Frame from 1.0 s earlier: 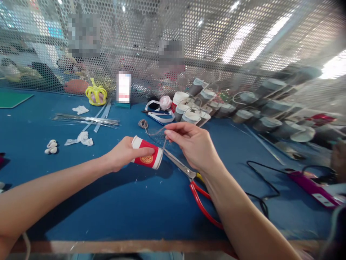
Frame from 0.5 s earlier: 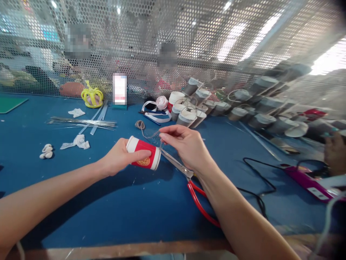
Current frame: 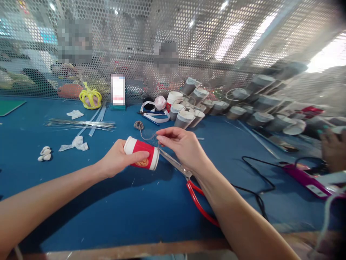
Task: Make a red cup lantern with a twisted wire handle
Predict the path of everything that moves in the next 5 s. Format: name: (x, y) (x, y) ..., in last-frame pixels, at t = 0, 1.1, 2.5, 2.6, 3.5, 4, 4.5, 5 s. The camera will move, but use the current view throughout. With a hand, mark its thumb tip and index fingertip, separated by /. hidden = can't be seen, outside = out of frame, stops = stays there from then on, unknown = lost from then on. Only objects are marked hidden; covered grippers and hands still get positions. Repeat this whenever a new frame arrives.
red and white paper cup: (142, 154) (142, 153) (142, 153) (141, 154) (141, 153) (141, 150) (137, 147) (135, 146)
left hand: (149, 153)/(148, 154) (149, 156)/(143, 159) (148, 152)/(144, 155) (148, 150)/(144, 153) (149, 152)/(145, 151) (149, 157)/(144, 159) (144, 139)/(144, 143) (140, 134)/(141, 140)
right hand: (157, 137)/(157, 134) (155, 142)/(154, 139) (155, 143)/(154, 141) (154, 144)/(154, 142) (153, 144)/(153, 142) (161, 132)/(161, 138) (156, 138)/(153, 150) (147, 151)/(151, 152)

